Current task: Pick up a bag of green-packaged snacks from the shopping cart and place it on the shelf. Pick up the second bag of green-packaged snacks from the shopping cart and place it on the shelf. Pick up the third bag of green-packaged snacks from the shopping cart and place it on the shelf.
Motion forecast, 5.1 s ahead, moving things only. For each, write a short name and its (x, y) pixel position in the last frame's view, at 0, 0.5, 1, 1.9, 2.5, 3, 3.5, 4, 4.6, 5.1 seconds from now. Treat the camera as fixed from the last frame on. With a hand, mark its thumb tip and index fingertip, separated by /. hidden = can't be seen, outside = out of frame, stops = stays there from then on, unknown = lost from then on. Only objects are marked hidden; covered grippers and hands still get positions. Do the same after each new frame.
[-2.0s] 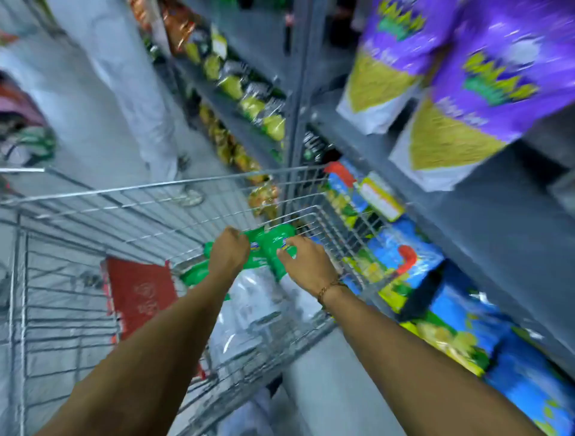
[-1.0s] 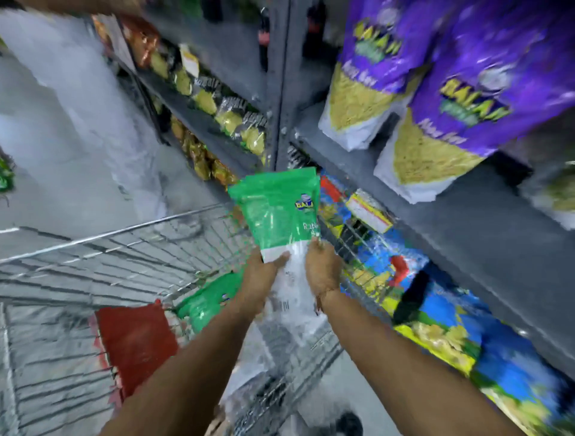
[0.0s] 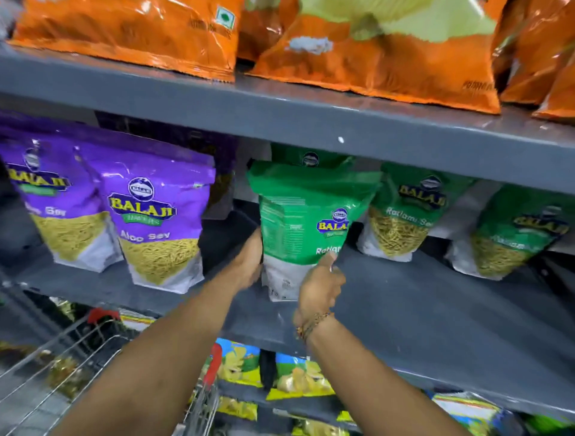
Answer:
green Balaji Ratlami Sev bag: (305, 229) (296, 238) (288, 227) (282, 229) stops
green Balaji Ratlami Sev bag: hidden hidden hidden outside (28, 428) (420, 317) (447, 264) (445, 265) (443, 262) hidden
left hand: (274, 219)/(294, 233) (275, 231)/(279, 236) (280, 252)/(272, 251) outside (61, 429)/(57, 422) (382, 344)/(373, 320) (413, 272)/(419, 281) (406, 259)/(398, 258) (375, 284)/(365, 286) outside
right hand: (327, 254)/(325, 268) (331, 267)/(309, 264) (325, 244)/(301, 243) outside/(130, 430) (110, 399)/(113, 386) (436, 361)/(427, 331) (458, 290)/(463, 295) (464, 295)/(429, 284) (453, 320)/(431, 317) outside

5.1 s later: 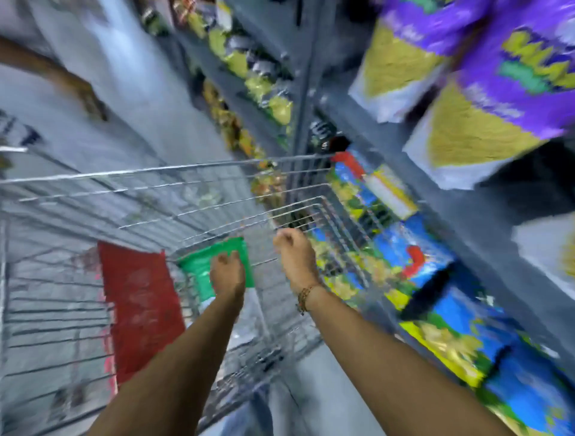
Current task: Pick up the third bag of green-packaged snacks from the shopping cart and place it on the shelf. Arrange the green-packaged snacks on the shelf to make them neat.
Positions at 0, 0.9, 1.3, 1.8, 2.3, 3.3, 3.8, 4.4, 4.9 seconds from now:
green Balaji Ratlami Sev bag: (553, 252) (553, 252) (553, 252) (553, 252) (553, 252) (553, 252) (553, 252) outside outside
green Balaji Ratlami Sev bag: (226, 289) (272, 239) outside hidden outside hidden hidden hidden hidden
left hand: (229, 255)/(231, 263) (258, 239)/(249, 251) outside/(518, 304) unknown
right hand: (272, 241)/(268, 243) (284, 248)/(286, 241) outside unknown

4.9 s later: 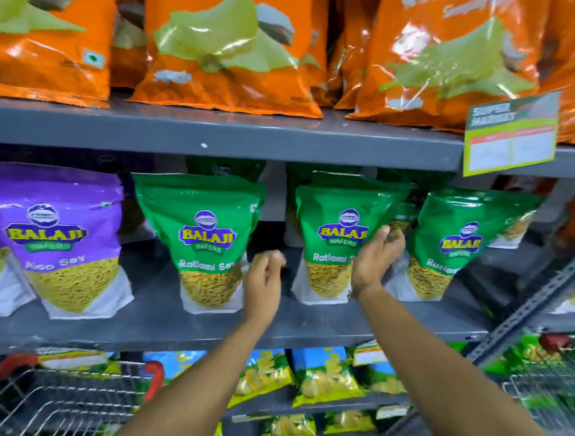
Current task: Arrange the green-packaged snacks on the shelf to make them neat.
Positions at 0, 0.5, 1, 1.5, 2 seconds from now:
left hand: (278, 252)/(287, 260) (328, 256)/(314, 246) (399, 271)/(402, 285) (448, 260)/(413, 243) (444, 273)/(398, 246)
right hand: (383, 227)/(378, 228) (366, 239)/(349, 242) (491, 266)/(468, 265) (485, 236)/(448, 235) (485, 248)/(454, 255)

